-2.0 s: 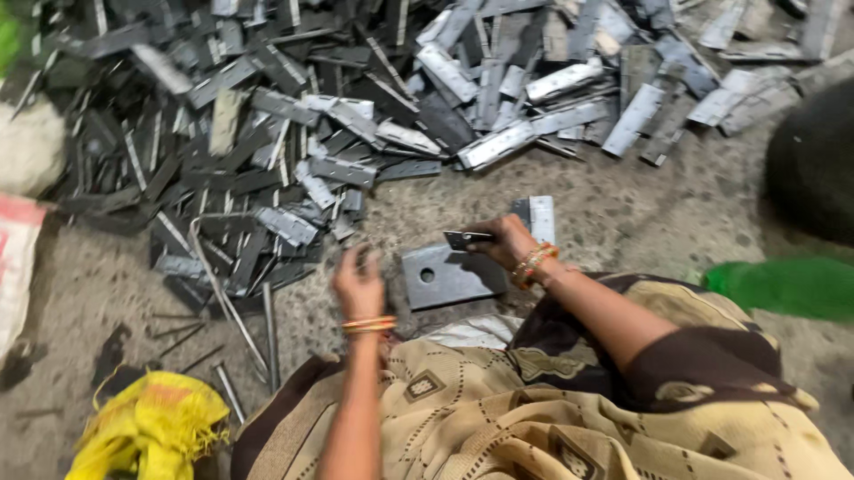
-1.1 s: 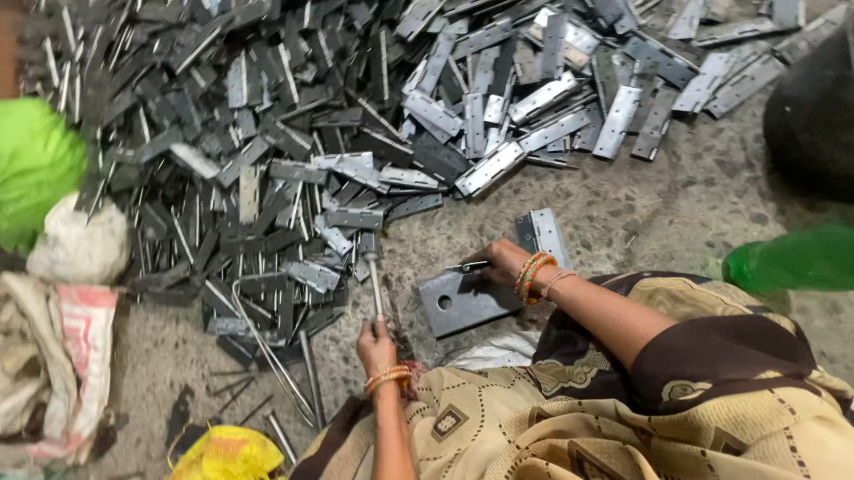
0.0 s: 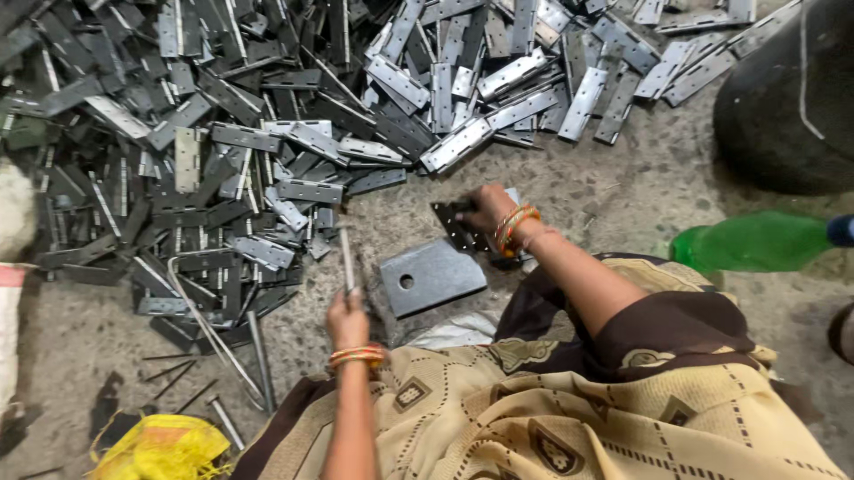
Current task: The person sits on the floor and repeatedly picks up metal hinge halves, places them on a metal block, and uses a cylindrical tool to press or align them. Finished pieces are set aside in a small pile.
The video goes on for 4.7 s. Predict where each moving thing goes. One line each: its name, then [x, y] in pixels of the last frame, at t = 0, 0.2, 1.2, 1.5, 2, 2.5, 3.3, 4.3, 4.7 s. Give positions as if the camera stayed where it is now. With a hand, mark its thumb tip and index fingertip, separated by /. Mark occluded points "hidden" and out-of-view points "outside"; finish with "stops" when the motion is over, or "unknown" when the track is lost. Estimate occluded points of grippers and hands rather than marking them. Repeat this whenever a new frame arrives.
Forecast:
long steel bolt tool: [347, 263] [349, 285] hidden hidden hidden [360, 301] [360, 301] [363, 287] [350, 279]
dark steel hinge: [462, 224] [509, 211] hidden hidden hidden [513, 212] stops
grey steel hinge: [311, 191] [311, 191] [317, 192] [318, 195] [300, 203] [419, 261] [443, 245] [447, 227] [437, 239]
left hand: [356, 290]/[353, 291] [356, 310]/[350, 305] [335, 191]/[339, 207] [335, 192]/[347, 201] [331, 231]/[330, 225] [420, 288]/[409, 280] [445, 266]/[439, 266] [372, 308]/[355, 306] [357, 300]/[352, 303]
right hand: [459, 218]/[461, 206] [502, 200]/[509, 189] [491, 216]/[480, 203] [484, 218]/[473, 206] [479, 216]/[466, 209] [471, 234]/[458, 224] [447, 244]/[450, 223] [449, 233]/[444, 224] [449, 244]/[430, 230]

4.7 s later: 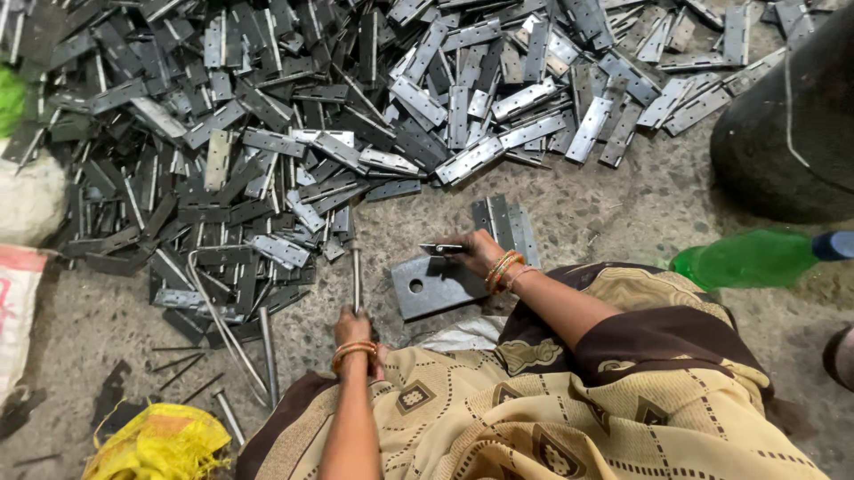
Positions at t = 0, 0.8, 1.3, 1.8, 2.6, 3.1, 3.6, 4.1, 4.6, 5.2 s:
long steel bolt tool: [356, 284] [422, 262] [356, 288] [370, 290] hidden hidden hidden [366, 301] stops
grey steel hinge: [444, 249] [449, 249] [515, 223] [535, 222] stops
shiny steel hinge: [390, 163] [390, 163] [390, 163] [390, 163] [398, 168] [386, 197] [382, 188] [439, 280] [450, 250] [455, 258]
left hand: [361, 305]/[356, 309] [418, 296]/[413, 280] [358, 303]/[357, 305] [363, 311]/[356, 306] [391, 176]/[393, 161] [386, 216]/[387, 202] [373, 226]/[366, 207] [420, 305]/[422, 288] [451, 270]/[438, 261] [442, 280]/[444, 276]
right hand: [454, 255]/[437, 240] [452, 256]/[437, 244] [506, 221]/[515, 207] [543, 199]/[548, 177] [504, 239]/[493, 226] [493, 246]/[485, 231] [491, 239]/[480, 225] [489, 245]/[477, 233] [443, 254]/[454, 246] [444, 258]/[456, 246]

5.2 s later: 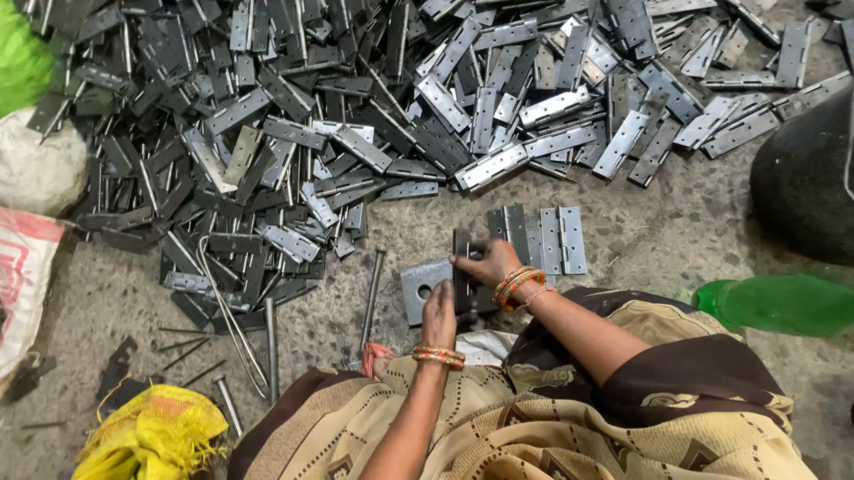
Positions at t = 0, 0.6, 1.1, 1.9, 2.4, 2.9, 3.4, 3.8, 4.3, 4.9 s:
long steel bolt tool: [372, 299] [372, 299] [372, 299] [395, 287] [387, 270] [416, 239] [371, 243] [385, 288] [415, 260] [430, 271]
shiny steel hinge: [464, 267] [479, 225] [463, 270] [453, 248] [455, 253] [451, 258] [454, 269] [455, 270] [455, 272] [470, 269]
left hand: [449, 285]/[451, 280] [419, 273]/[406, 260] [473, 290]/[455, 274] [393, 328]/[386, 316] [394, 289]/[389, 296] [414, 268]/[406, 256] [385, 281]/[383, 273] [416, 274]/[411, 269] [423, 296]/[418, 295] [431, 291]/[426, 298]
right hand: [453, 262]/[467, 250] [468, 225]/[468, 220] [453, 258]/[463, 251] [468, 260]/[455, 232] [468, 254]/[459, 240] [472, 248]/[470, 245] [471, 271]/[477, 264] [471, 274]/[478, 269] [470, 276]/[475, 265] [484, 278]/[508, 253]

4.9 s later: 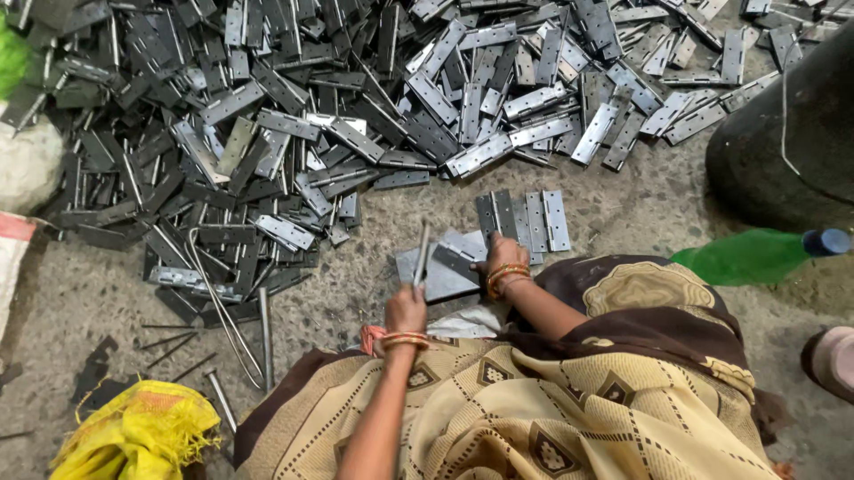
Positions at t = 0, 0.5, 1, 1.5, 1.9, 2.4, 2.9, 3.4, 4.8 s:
long steel bolt tool: [420, 260] [433, 280] [411, 280] [405, 276] [410, 272] [372, 274] [362, 276] stops
shiny steel hinge: [459, 257] [473, 255] [477, 243] [502, 222] [554, 222] stops
grey steel hinge: [356, 140] [356, 140] [356, 140] [356, 140] [356, 140] [356, 140] [356, 140] [359, 138] [432, 262]
left hand: [421, 282]/[416, 289] [425, 305]/[415, 306] [413, 295]/[405, 302] [410, 290]/[404, 297] [417, 284]/[412, 292] [379, 292]/[373, 300] [402, 253]/[395, 241] [380, 159]/[345, 154] [427, 302]/[416, 295]
right hand: [471, 269]/[492, 244] [470, 269]/[502, 257] [463, 242]/[471, 237] [500, 214]/[510, 201] [556, 205]/[565, 194] [553, 193]/[548, 185] [491, 206]/[492, 190] [489, 223]/[488, 204] [465, 246]/[463, 235]

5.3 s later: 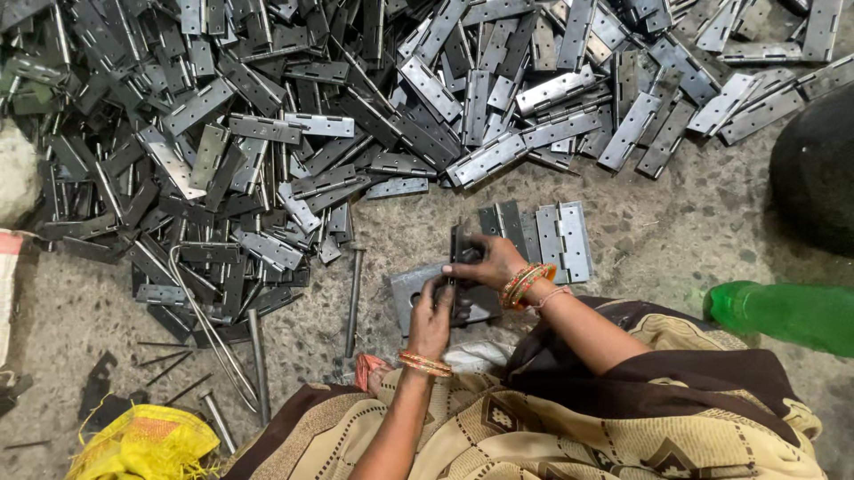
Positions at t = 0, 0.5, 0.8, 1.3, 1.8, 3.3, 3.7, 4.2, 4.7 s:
long steel bolt tool: [354, 301] [354, 301] [354, 301] [354, 301] [354, 301] [358, 270] outside [386, 256] [429, 280]
grey steel hinge: [456, 264] [444, 273] [451, 278] [441, 275] [456, 281] [454, 269] [454, 269] [456, 268] [456, 276]
left hand: [452, 288]/[451, 276] [426, 286]/[432, 286] [431, 286]/[433, 281] [416, 286]/[421, 279] [443, 279]/[443, 262] [355, 291]/[352, 287] [276, 410]/[222, 384] [386, 290]/[380, 273] [422, 298]/[416, 279]
right hand: [450, 274]/[469, 242] [455, 279]/[452, 268] [462, 279]/[460, 271] [449, 275]/[458, 257] [471, 295]/[441, 238] [459, 261]/[440, 245] stops

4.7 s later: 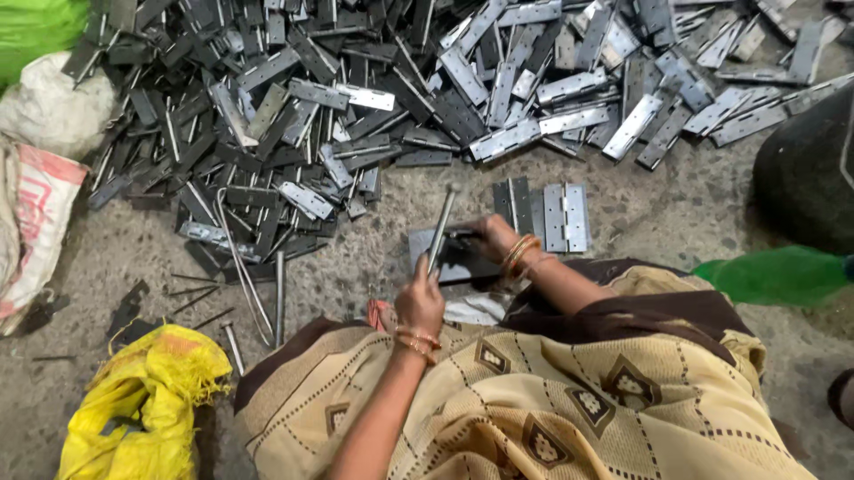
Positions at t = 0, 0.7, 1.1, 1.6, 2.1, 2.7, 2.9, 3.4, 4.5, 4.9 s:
long steel bolt tool: [439, 235] [424, 225] [399, 200] [440, 246] [368, 243] [379, 255] [382, 253] hidden hidden hidden
grey steel hinge: [463, 236] [464, 235] [468, 236] [469, 240] [499, 216] [564, 216] stops
folded steel hinge: [362, 144] [362, 144] [362, 144] [362, 144] [362, 144] [362, 144] [362, 144] [362, 144] [377, 190] [366, 140]
left hand: [429, 262]/[426, 244] [416, 262]/[411, 246] [400, 256]/[395, 236] [435, 281]/[429, 259] [365, 268]/[364, 263] [375, 285]/[369, 277] [378, 277]/[375, 274] [384, 190]/[377, 168] [391, 215]/[381, 215] [383, 195]/[367, 185]
right hand: [466, 237]/[450, 224] [471, 241]/[460, 230] [475, 242]/[460, 230] [471, 245]/[455, 233] [493, 205]/[496, 190] [575, 170]/[583, 145] [578, 184]/[577, 160] [556, 197]/[553, 175] [505, 234]/[505, 214] [495, 241]/[490, 223]

